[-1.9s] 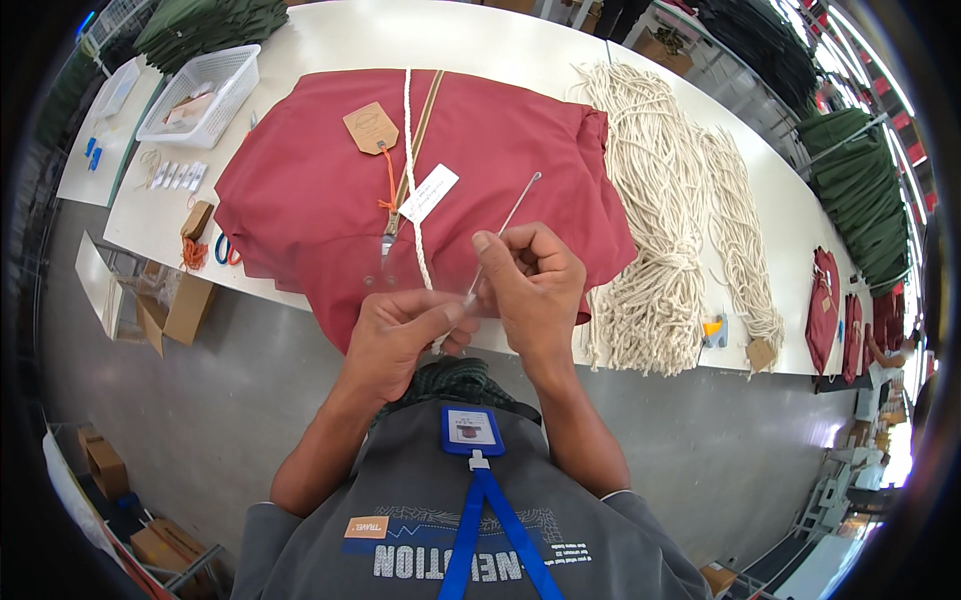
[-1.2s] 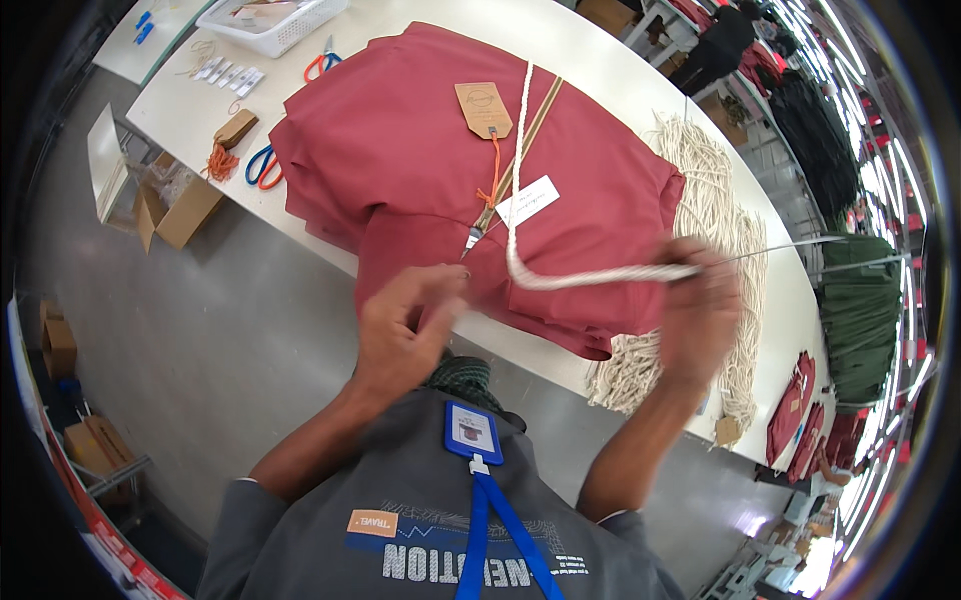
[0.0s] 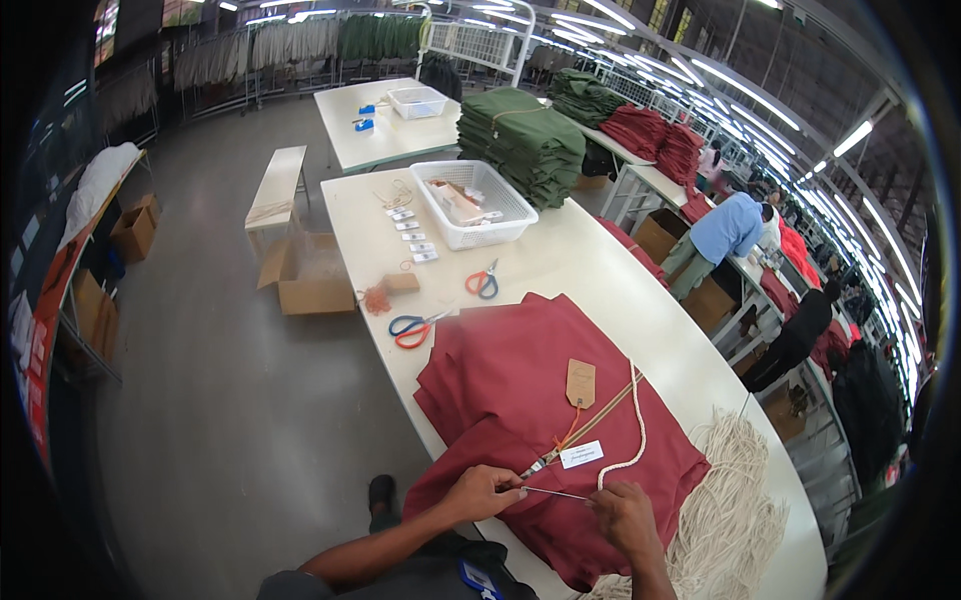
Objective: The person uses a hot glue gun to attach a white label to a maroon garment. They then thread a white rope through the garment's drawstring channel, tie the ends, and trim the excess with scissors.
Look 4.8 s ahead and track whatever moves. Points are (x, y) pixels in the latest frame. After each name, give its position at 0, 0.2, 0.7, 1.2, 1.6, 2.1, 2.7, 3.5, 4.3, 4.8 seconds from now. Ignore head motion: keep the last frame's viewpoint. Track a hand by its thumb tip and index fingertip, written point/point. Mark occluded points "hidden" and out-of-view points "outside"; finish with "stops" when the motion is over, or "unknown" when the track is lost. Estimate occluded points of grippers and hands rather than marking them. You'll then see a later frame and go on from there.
white drawstring rope: (641, 435) (644, 437) (643, 427) (625, 425) (612, 432) (616, 433) (637, 431) (638, 435) (641, 427) (640, 415)
left hand: (523, 493)/(521, 491) (520, 497)/(516, 494) (527, 494)/(520, 488) (549, 498)/(549, 494) (549, 493)/(550, 488) (549, 490)/(549, 492) (500, 499)/(504, 493) (505, 497)/(506, 490) (477, 498)/(484, 492) (487, 499)/(494, 491)
right hand: (591, 504)/(594, 503) (594, 504)/(600, 504) (595, 491)/(599, 487) (574, 490)/(572, 484) (557, 491)/(555, 483) (545, 496)/(534, 476) (551, 491)/(550, 484) (526, 494)/(524, 476) (549, 491)/(545, 480) (539, 505)/(532, 489)

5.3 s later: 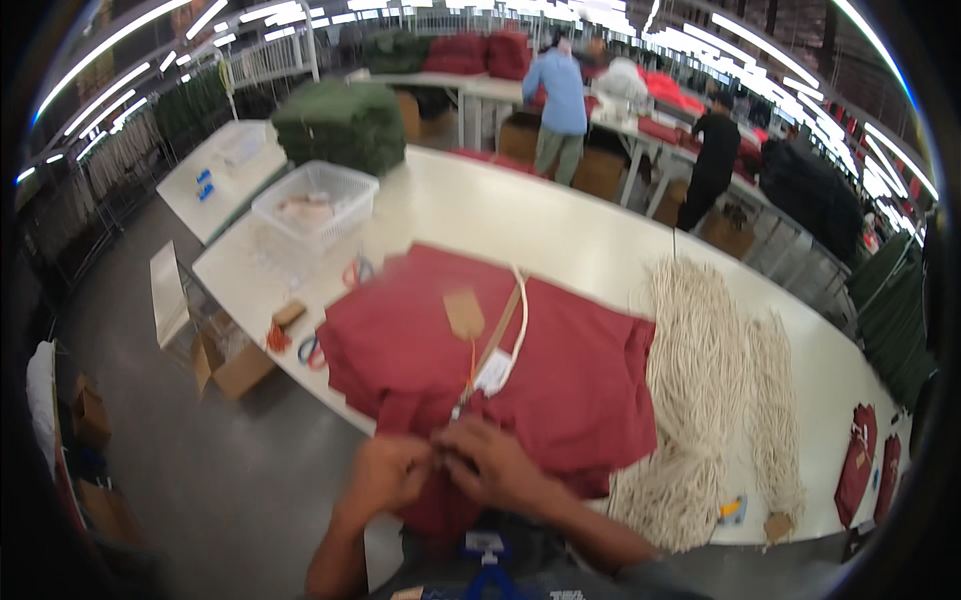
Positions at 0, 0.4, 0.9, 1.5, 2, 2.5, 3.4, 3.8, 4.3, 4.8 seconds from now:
maroon hooded garment: (483, 375) (461, 398) (449, 397) (443, 385) (457, 381) (560, 384) (504, 373) (480, 374) (489, 380) (498, 383)
white drawstring rope: (522, 318) (504, 348) (493, 348) (502, 325) (509, 334) (512, 332) (496, 327) (478, 340) (486, 345) (492, 343)
left hand: (432, 458)/(436, 454) (406, 443)/(410, 435) (392, 424)/(401, 415) (343, 429)/(360, 418) (361, 437)/(376, 425) (364, 446)/(361, 438) (353, 436)/(347, 425) (412, 455)/(419, 448) (437, 464)/(444, 459) (452, 452)/(461, 449)
right hand: (447, 459)/(440, 439) (467, 431)/(456, 420) (454, 415)/(448, 400) (492, 411)/(499, 403) (481, 433)/(490, 426) (390, 421)/(423, 427) (394, 415)/(420, 428) (421, 478)/(439, 478) (448, 462)/(460, 463) (469, 465)/(485, 470)

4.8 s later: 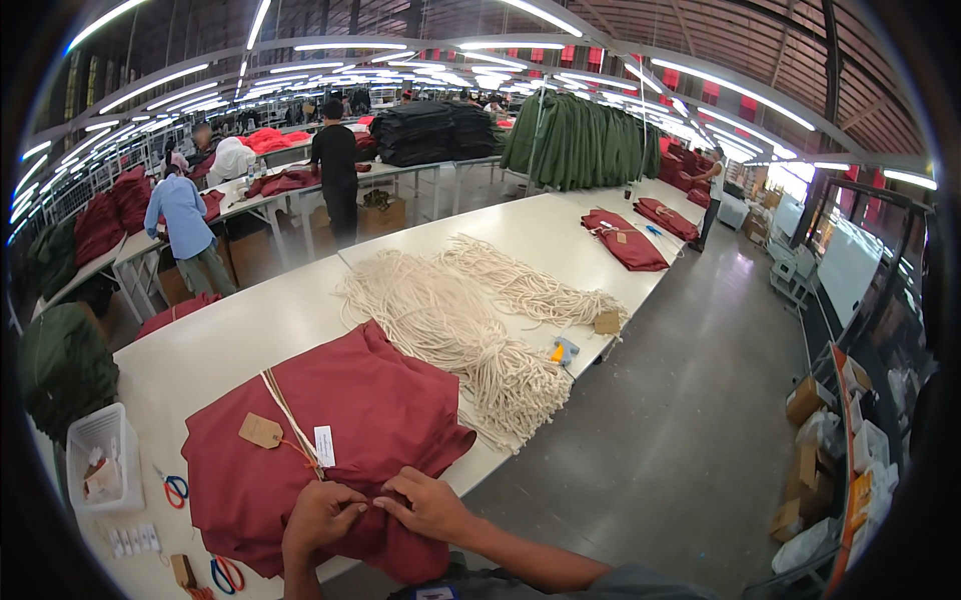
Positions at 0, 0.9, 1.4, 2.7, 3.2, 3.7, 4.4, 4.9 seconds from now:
maroon hooded garment: (327, 442) (323, 442) (322, 439) (308, 451) (303, 459) (294, 463) (287, 468) (276, 480)
left hand: (364, 511)/(364, 503) (348, 500)/(349, 493) (348, 496)/(349, 492) (326, 486)/(328, 472) (301, 471)/(305, 473) (309, 464)/(312, 467) (302, 458)/(309, 459) (311, 461)/(308, 462)
right hand: (379, 501)/(390, 493) (375, 494)/(384, 488) (367, 493)/(378, 486) (352, 490)/(354, 488) (392, 509)/(406, 507) (355, 502)/(371, 500) (379, 500)/(397, 504) (370, 488)/(381, 485)

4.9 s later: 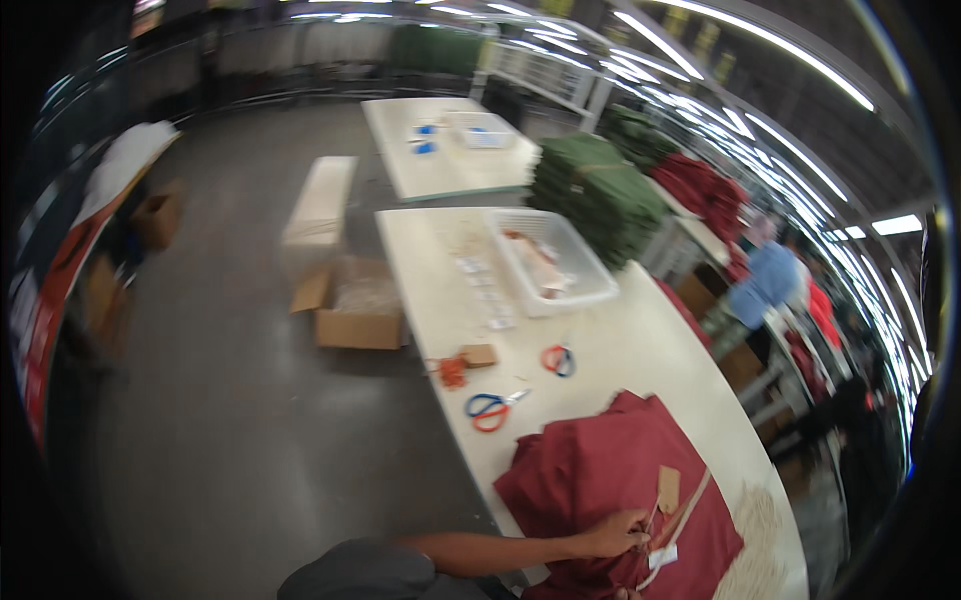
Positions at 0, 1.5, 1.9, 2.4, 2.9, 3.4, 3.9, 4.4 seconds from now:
maroon hooded garment: (623, 502) (622, 537) (633, 553) (684, 568) (677, 559) (675, 581) (674, 586) (668, 588)
white drawstring rope: (676, 532) (692, 537) (702, 542) (702, 542) (702, 542) (704, 552) (688, 555) (683, 549)
metal threading needle: hidden (657, 546) (652, 554) (645, 563) hidden hidden hidden hidden
left hand: (645, 537)/(644, 534) (630, 553)/(647, 540) outside/(639, 599) outside outside (609, 594)/(618, 594) (629, 565)/(639, 564) (636, 552)/(638, 556)
right hand: (621, 592)/(617, 596) outside (699, 583)/(697, 592) (666, 579)/(663, 578) outside outside outside (611, 572)/(610, 577)

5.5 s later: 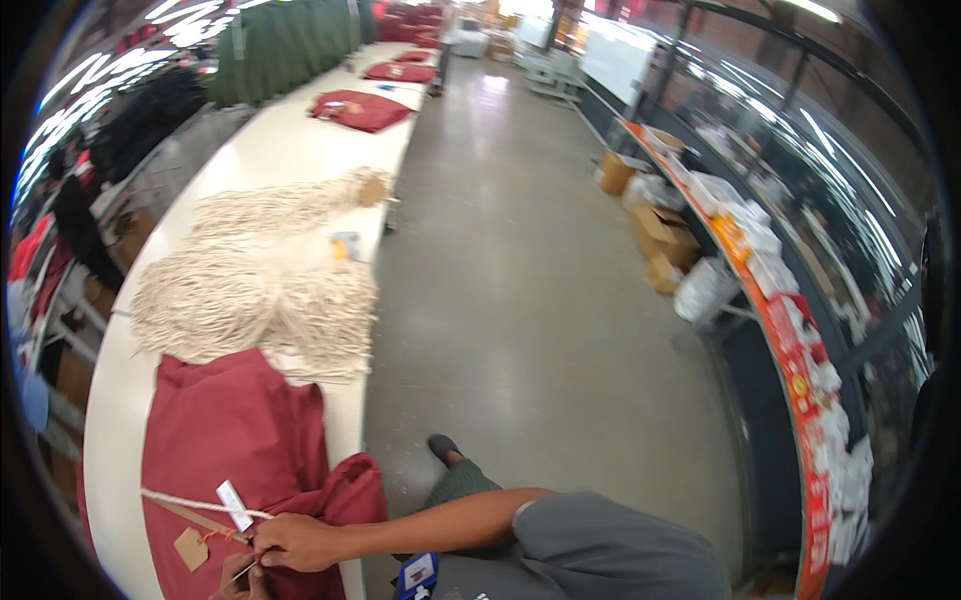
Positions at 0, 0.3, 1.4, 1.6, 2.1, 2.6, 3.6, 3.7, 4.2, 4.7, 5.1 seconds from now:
maroon hooded garment: (240, 472) (220, 489) (211, 526) (218, 534) (220, 538) (228, 534) (208, 585) (211, 583) (227, 576) (249, 547) (252, 543)
white drawstring rope: (203, 505) (189, 509) (173, 523) (176, 526) (178, 537) (195, 542) outside outside outside (275, 571) (274, 570)
metal threading needle: (245, 570) (248, 598) (238, 584) (227, 569) (227, 554) (181, 581) (158, 530) stops
left hand: (253, 562)/(250, 553) (265, 568)/(257, 561) (260, 555)/(255, 554) (260, 550)/(253, 549) (261, 552)/(253, 544) (207, 562)/(213, 563) outside/(303, 592) outside (387, 593)/outside (461, 526)/(464, 530) (456, 518)/(459, 521)
right hand: (267, 559)/(265, 553) (269, 557)/(265, 551) (262, 546)/(254, 539) (262, 543)/(256, 537) (263, 540)/(255, 531) (316, 511)/(327, 494) (336, 577)/(337, 563) (337, 563)/(330, 544) (299, 549)/(280, 524) (271, 580)/(262, 575) (269, 571)/(259, 570)

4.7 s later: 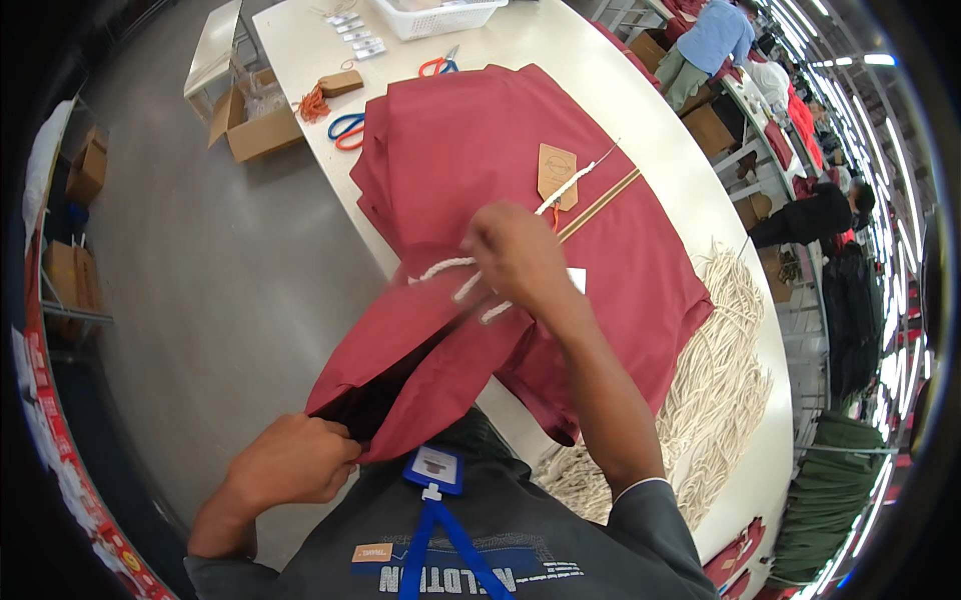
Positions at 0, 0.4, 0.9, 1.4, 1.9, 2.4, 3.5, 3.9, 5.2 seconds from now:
maroon hooded garment: (518, 255) (516, 255) (516, 258) (495, 260) (500, 256) (497, 253) (525, 240) stops
white drawstring rope: (478, 273) (478, 265) (563, 238) (530, 253) (510, 244) (522, 243) (628, 255) (605, 280) (646, 304)
metal threading needle: (605, 154) (605, 154) (605, 154) (605, 154) (581, 167) (626, 182) (661, 260) (673, 340) hidden
left hand: (343, 468)/(338, 463) (354, 469)/(349, 464) (350, 438)/(342, 436) (337, 421)/(335, 414) (333, 406)/(335, 396) (328, 404)/(329, 394) (587, 290)/(594, 291) (555, 348)/(541, 348) (584, 381)/(570, 388)
right hand: (472, 235)/(483, 229) (480, 241)/(490, 229) (648, 169)/(648, 170) (615, 185)/(620, 188) (602, 165)/(597, 157) (621, 185)/(617, 182) (710, 293)/(708, 273) (678, 339)/(661, 334) (594, 433)/(611, 422)

